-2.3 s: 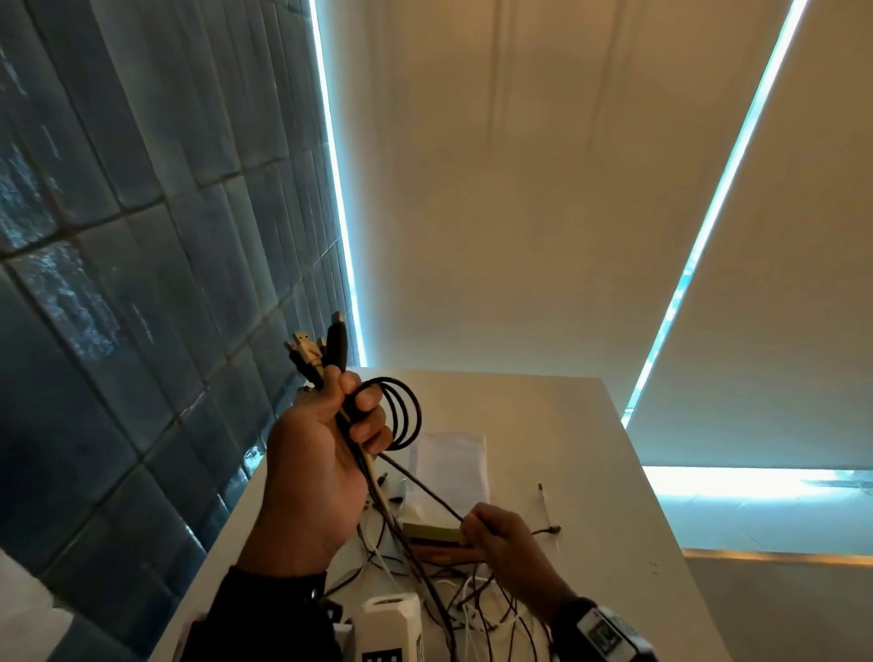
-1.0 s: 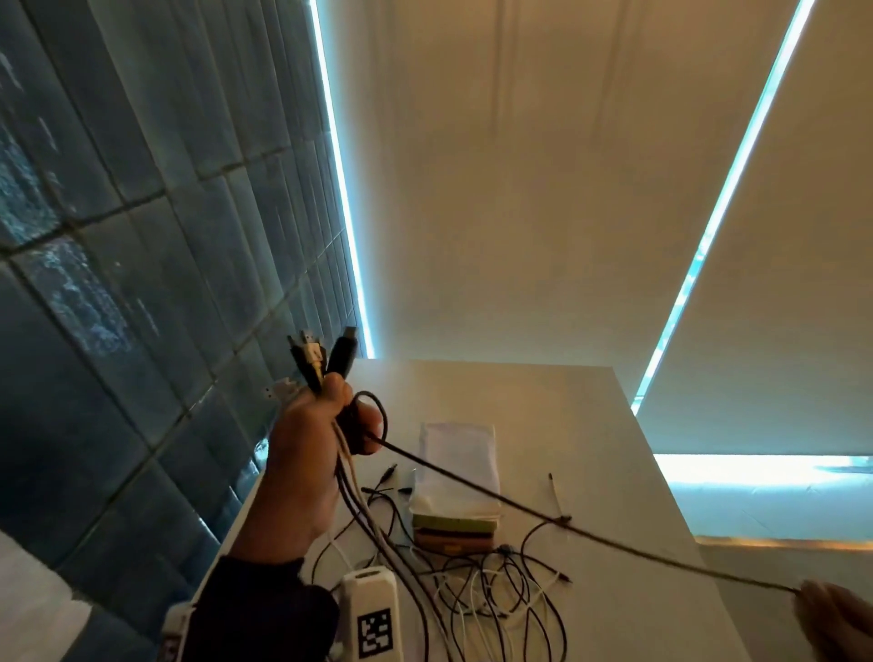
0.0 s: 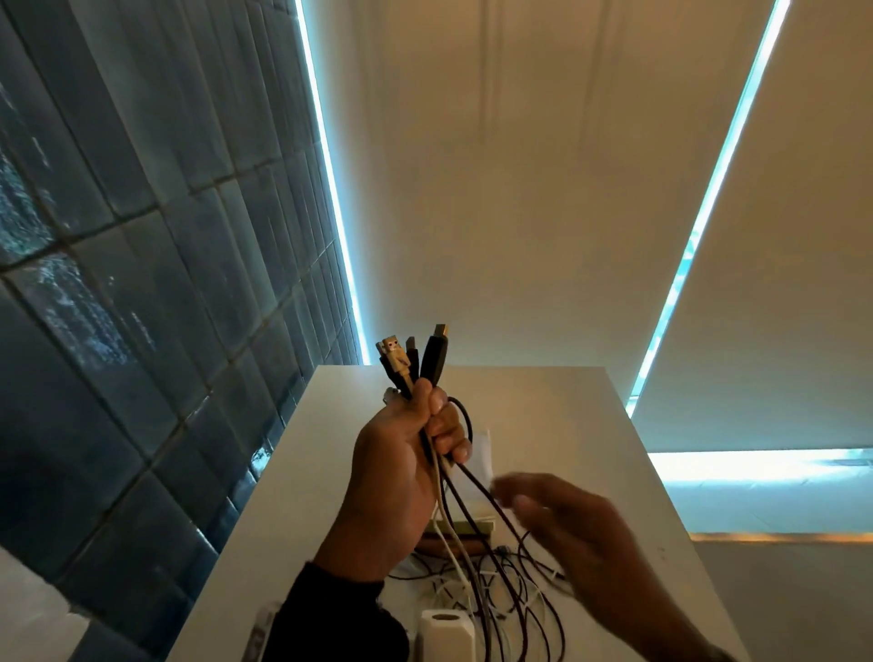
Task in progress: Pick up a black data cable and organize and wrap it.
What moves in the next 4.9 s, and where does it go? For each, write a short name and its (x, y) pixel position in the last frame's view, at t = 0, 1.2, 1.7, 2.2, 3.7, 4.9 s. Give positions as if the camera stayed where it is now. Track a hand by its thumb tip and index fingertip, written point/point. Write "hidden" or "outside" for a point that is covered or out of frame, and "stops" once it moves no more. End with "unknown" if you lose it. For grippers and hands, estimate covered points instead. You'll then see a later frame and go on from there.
bundle of data cables: hidden hidden hidden hidden (413, 437) (436, 412)

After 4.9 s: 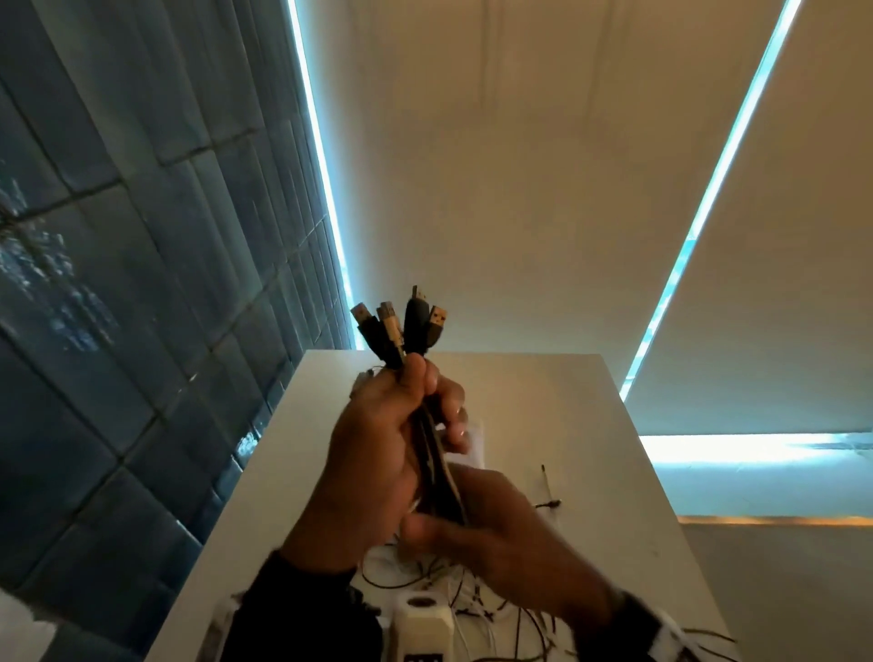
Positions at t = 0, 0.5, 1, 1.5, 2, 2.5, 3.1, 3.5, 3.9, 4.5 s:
bundle of data cables: (423, 423) (399, 428) (377, 432) (358, 435) (391, 447) (386, 442) (341, 415) (344, 432) (352, 416) (318, 430)
black data cable: (540, 506) (540, 506) (540, 506) (518, 500) (450, 408) (393, 465) (428, 510) (434, 428) (390, 477) (422, 523)

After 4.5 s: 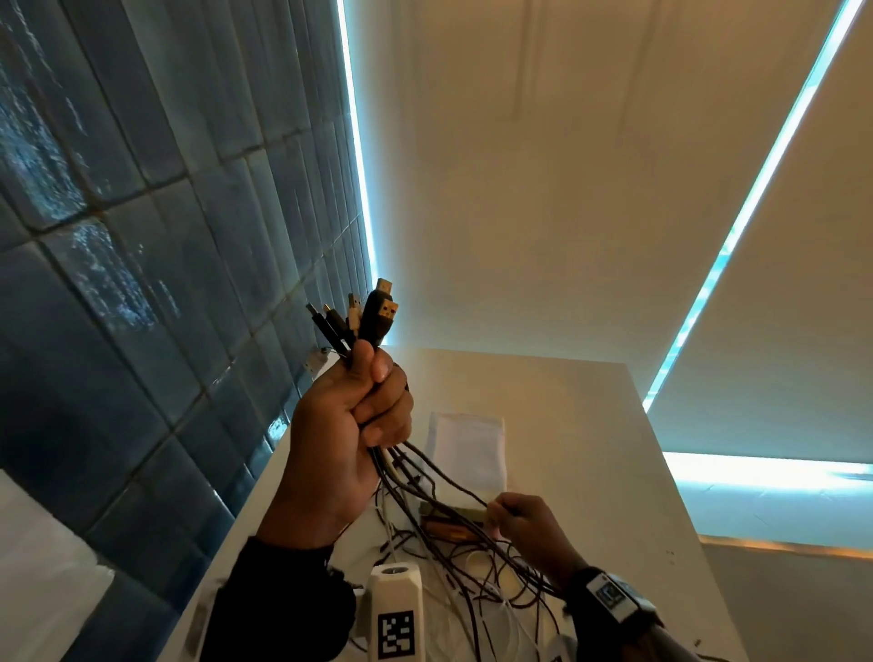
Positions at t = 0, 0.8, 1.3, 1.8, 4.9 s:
bundle of data cables: (368, 407) (378, 395) (367, 384) (360, 406) (374, 363)
black data cable: (464, 491) (435, 454) (441, 470) (447, 419) (442, 433)
left hand: (367, 343)/(380, 381) (365, 336)/(382, 365) (364, 325)/(380, 361) (363, 351)/(373, 380) (371, 293)/(386, 331)
right hand: (490, 507)/(491, 528) (453, 467)/(446, 476) (456, 481)/(457, 502) (468, 427)/(462, 437) (460, 482)/(475, 502)

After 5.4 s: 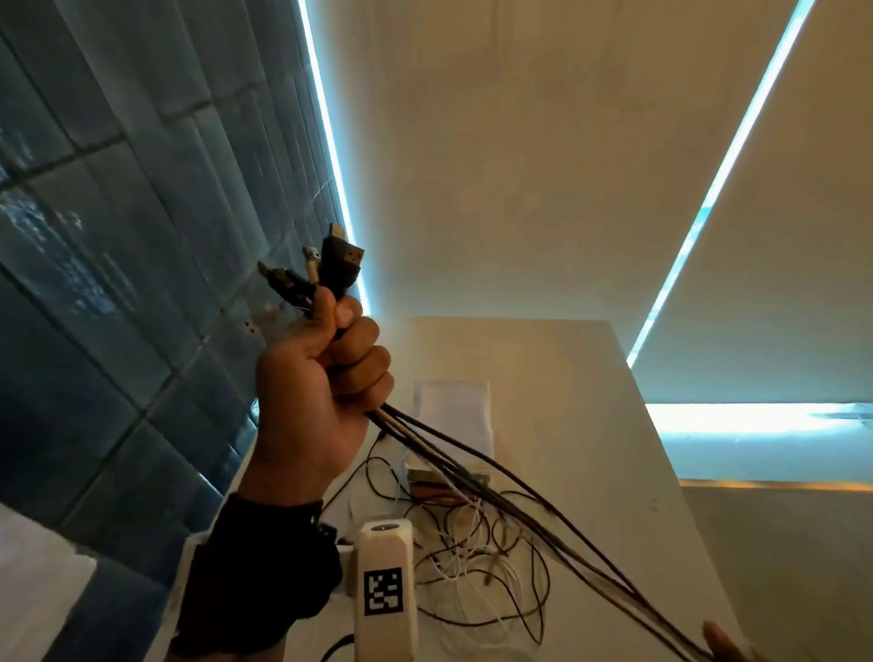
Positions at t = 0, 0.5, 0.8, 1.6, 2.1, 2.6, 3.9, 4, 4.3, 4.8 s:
bundle of data cables: (348, 362) (353, 356) (338, 364) (424, 366) (422, 363) (401, 355) (367, 356) (354, 353) (332, 352) (395, 389)
black data cable: (505, 471) (503, 448) (476, 441) hidden hidden hidden hidden hidden hidden hidden
thin black data cable: (518, 573) (518, 573) (518, 573) (520, 446) (487, 379) (470, 416) (455, 429) (466, 431) (465, 466) (447, 366)
left hand: (330, 295)/(346, 327) (333, 287)/(353, 328) (324, 294)/(344, 330) (458, 338)/(449, 367) (453, 330)/(466, 353) (403, 284)/(418, 343) (340, 282)/(370, 329) (333, 279)/(356, 327) (315, 282)/(339, 333) (389, 323)/(408, 365)

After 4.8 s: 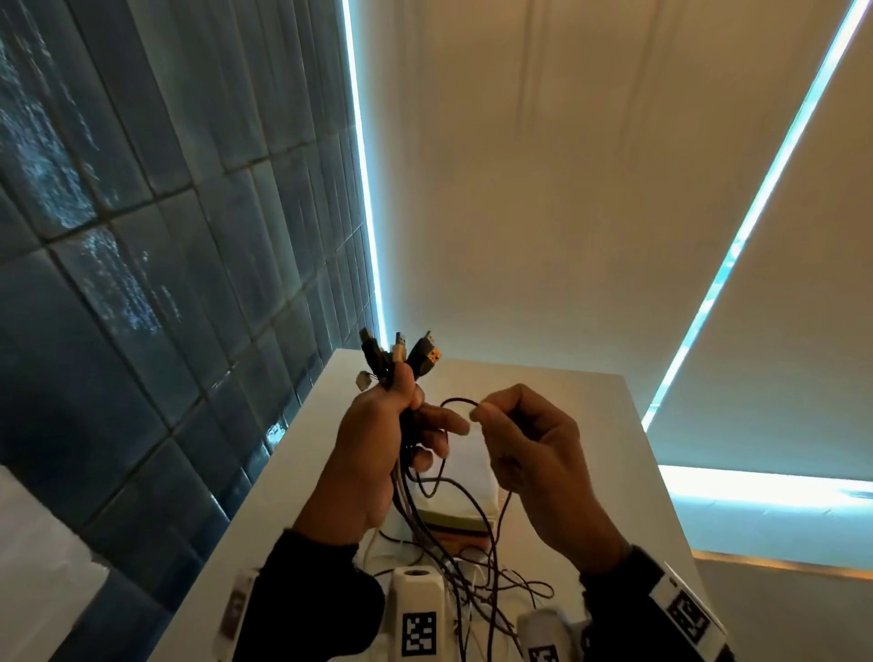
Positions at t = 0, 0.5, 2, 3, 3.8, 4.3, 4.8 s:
bundle of data cables: (406, 426) (367, 393) (366, 372) (393, 411) (350, 377) (362, 394) (408, 413)
thin black data cable: (450, 410) (461, 469) (452, 482) (436, 399) (408, 399) (435, 421) (453, 383)
left hand: (406, 365)/(420, 405) (353, 326)/(369, 364) (365, 316)/(373, 359) (377, 355)/(401, 391) (334, 311)/(352, 350) (362, 340)/(372, 375) (404, 361)/(418, 396)
right hand: (480, 413)/(478, 427) (483, 478)/(483, 502) (482, 508)/(481, 526) (455, 470)/(462, 486) (481, 477)/(477, 505) (501, 452)/(493, 468) (467, 436)/(462, 449)

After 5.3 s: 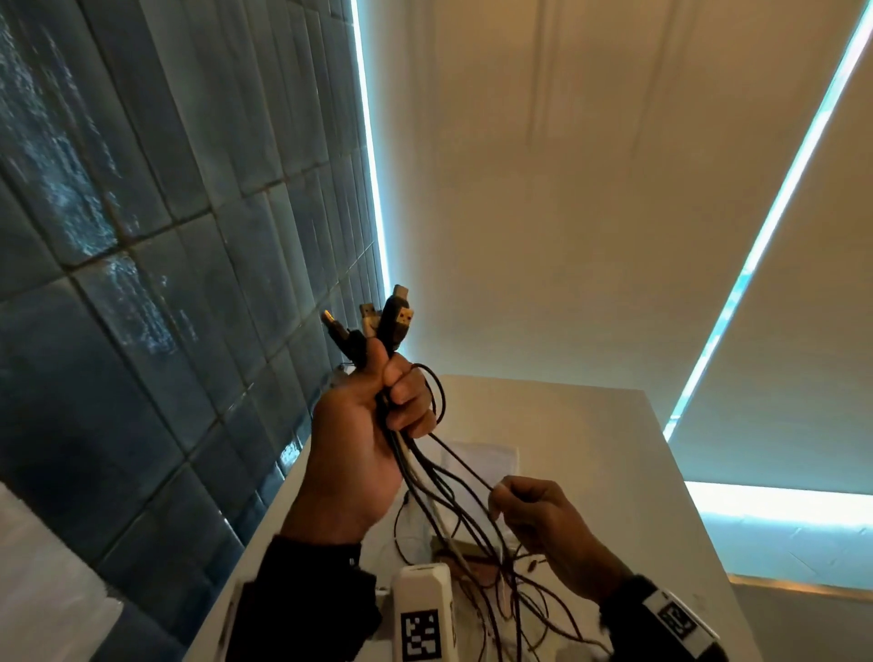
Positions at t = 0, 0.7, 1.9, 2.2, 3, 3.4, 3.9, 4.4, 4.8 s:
bundle of data cables: (386, 407) (403, 438) (362, 404) (381, 442) (361, 435) (340, 452) (410, 474) (392, 459) (372, 467)
thin black data cable: (439, 416) (462, 403) (422, 410) (424, 460) (421, 425) (393, 439) (441, 445) (438, 439) (416, 447)
left hand: (376, 340)/(391, 383) (405, 380)/(413, 421) (354, 331)/(369, 385) (382, 378)/(392, 422) (347, 362)/(366, 411) (327, 383)/(352, 430) (399, 417)/(422, 444) (377, 394)/(397, 443) (363, 399)/(385, 447)
right hand: (490, 484)/(493, 516) (503, 436)/(503, 444) (495, 517)/(489, 538) (507, 482)/(500, 497) (488, 511)/(487, 538) (488, 543)/(496, 565) (476, 472)/(478, 482) (482, 526)/(478, 547) (492, 553)/(494, 572)

